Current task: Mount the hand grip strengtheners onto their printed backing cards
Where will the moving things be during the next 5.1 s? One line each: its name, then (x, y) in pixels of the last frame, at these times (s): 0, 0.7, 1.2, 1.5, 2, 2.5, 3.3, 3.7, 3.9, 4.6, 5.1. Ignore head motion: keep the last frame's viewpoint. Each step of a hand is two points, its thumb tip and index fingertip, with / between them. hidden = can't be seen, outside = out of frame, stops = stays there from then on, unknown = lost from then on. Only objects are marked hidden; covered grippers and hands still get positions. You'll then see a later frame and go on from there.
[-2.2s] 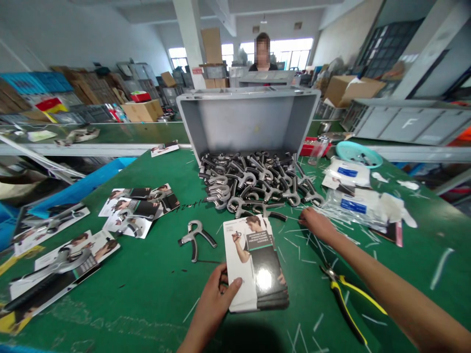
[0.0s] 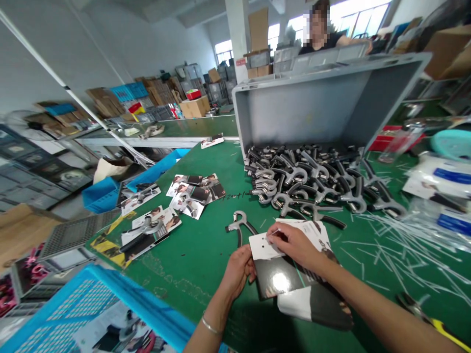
grey and black hand grip strengthener: (286, 206) (286, 206) (286, 206) (286, 206) (286, 206) (286, 206) (285, 235) (295, 256) (296, 255) (294, 251) (295, 266)
printed backing card: (286, 261) (285, 261) (285, 263) (286, 262) (284, 265) (288, 251) (301, 266) (303, 268) (303, 268) (305, 268) (306, 272)
white twist tie: (275, 235) (270, 236) (268, 239) (267, 241) (264, 245) (273, 266) (289, 282) (287, 285) (287, 285) (290, 285) (296, 295)
left hand: (253, 246)/(260, 249) (251, 260)/(255, 262) (255, 260)/(261, 257) (263, 253)/(266, 247) (245, 241)/(249, 237) (270, 260)/(266, 249) (277, 236)/(278, 220) (277, 236)/(285, 230) (298, 244)/(302, 239) (298, 239)/(302, 239) (297, 250)/(300, 245)
right hand: (270, 238)/(269, 239) (270, 237)/(266, 237) (268, 236)/(265, 237) (267, 237)/(259, 237) (265, 241)/(264, 242) (308, 201)/(302, 197) (297, 236)/(298, 239) (320, 284)/(310, 270) (305, 264)/(305, 268) (307, 251)/(306, 257) (306, 256)/(304, 261)

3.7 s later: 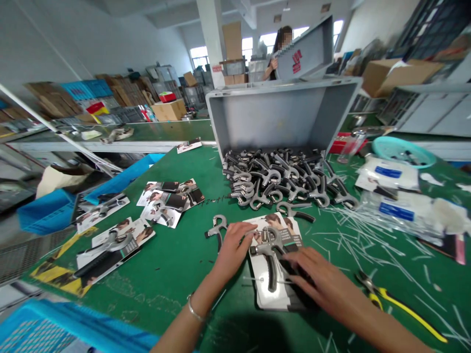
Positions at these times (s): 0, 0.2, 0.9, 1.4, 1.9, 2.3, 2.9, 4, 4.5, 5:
grey and black hand grip strengthener: (272, 252) (273, 251) (272, 247) (273, 261) (273, 262) (274, 262) (278, 246) (273, 262) stops
white twist tie: (263, 280) (263, 280) (267, 280) (273, 288) (273, 290) (273, 289) hidden (265, 289) (269, 280) (273, 281)
left hand: (254, 235)/(261, 229) (273, 240)/(276, 235) (273, 235)/(276, 235) (273, 246)/(274, 241) (275, 247)/(277, 246) (276, 249)/(278, 248) (284, 268)/(289, 270) (255, 293)/(263, 286) (267, 284)/(269, 281) (271, 288)/(273, 287)
right hand: (293, 274)/(284, 263) (280, 258)/(280, 262) (281, 245)/(280, 251) (280, 250)/(279, 255) (278, 254)/(279, 260) (278, 254)/(278, 260) (280, 248)/(274, 238) (283, 293)/(280, 299) (276, 284)/(275, 285) (280, 283)/(284, 291)

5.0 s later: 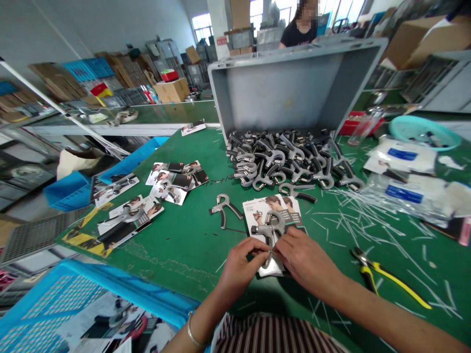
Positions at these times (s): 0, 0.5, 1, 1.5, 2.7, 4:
yellow-handled cutting pliers: (372, 269) (372, 269) (372, 269) (372, 269) hidden (292, 230)
left hand: (267, 254)/(270, 253) (264, 250)/(265, 254) (267, 260)/(268, 253) (262, 256)/(263, 243) (254, 233)/(254, 226) (255, 225)/(257, 228)
right hand: (276, 250)/(280, 257) (270, 252)/(271, 253) (274, 254)/(275, 256) (277, 259)/(274, 265) unknown

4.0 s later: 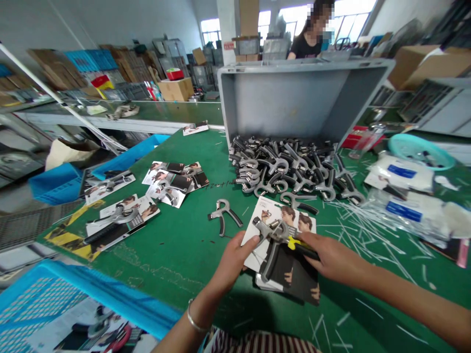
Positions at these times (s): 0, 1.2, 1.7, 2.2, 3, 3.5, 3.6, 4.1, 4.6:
grey and black hand grip strengthener: (274, 240) (251, 211) (198, 218) (142, 225) stops
printed backing card: (281, 247) (249, 214) (194, 221) (142, 227) stops
printed backing card: hidden (293, 247) (293, 247) (293, 247) (293, 247) (290, 247) (289, 248) (262, 247) (257, 248)
yellow-handled cutting pliers: (296, 244) (281, 257) (336, 287) (351, 286) stops
white twist tie: hidden hidden hidden hidden (331, 246) (330, 240) (322, 240) (280, 229) (274, 231)
left hand: (258, 238)/(260, 239) (249, 230)/(247, 222) unknown
right hand: (305, 256)/(297, 248) (279, 269)/(276, 258) (335, 298)/(321, 293) (361, 238)/(358, 234) (350, 248)/(343, 249) (336, 237)/(327, 240) (331, 236)/(325, 235) (282, 229)/(278, 229) (270, 231)/(264, 228)

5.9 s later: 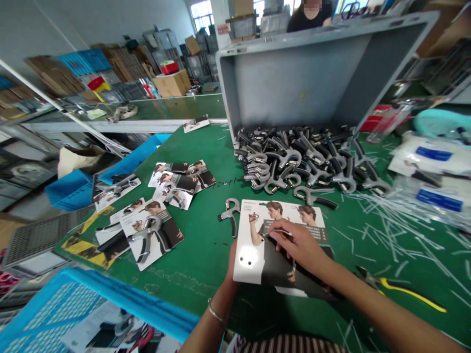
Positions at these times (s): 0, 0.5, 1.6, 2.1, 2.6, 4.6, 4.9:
printed backing card: (268, 242) (270, 245) (277, 256) (274, 249) (269, 241) (310, 262) (310, 270)
white twist tie: (278, 231) (273, 231) (277, 235) (271, 238) (268, 236) hidden hidden
left hand: (258, 241)/(254, 234) (256, 248)/(253, 243) (265, 283)/(282, 278) (260, 261)/(266, 258) (253, 245)/(251, 233) (281, 242)/(278, 232) (280, 241)/(281, 234)
right hand: (274, 234)/(270, 235) (271, 234)/(267, 235) (284, 234)/(280, 235) (274, 238)/(272, 240) (278, 244)/(267, 244) unknown

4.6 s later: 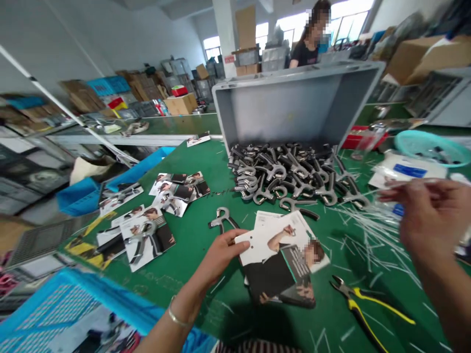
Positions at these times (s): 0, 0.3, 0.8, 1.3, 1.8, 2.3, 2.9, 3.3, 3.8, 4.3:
printed backing card: (275, 263) (272, 270) (256, 261) (255, 257) (257, 260) (254, 256) (253, 257) (253, 258) (251, 261) (249, 238)
white twist tie: hidden (280, 238) (250, 234) (242, 230) (239, 231) (236, 232) (233, 238) (232, 239) (234, 245) (236, 252)
left hand: (251, 244)/(252, 236) (250, 242)/(254, 237) (236, 235)/(241, 230) (228, 246)/(229, 246) (226, 268)/(234, 266) (234, 248)/(239, 242) (233, 248)/(235, 240) (233, 248)/(235, 240) (216, 236)/(223, 232) (230, 243)/(230, 237)

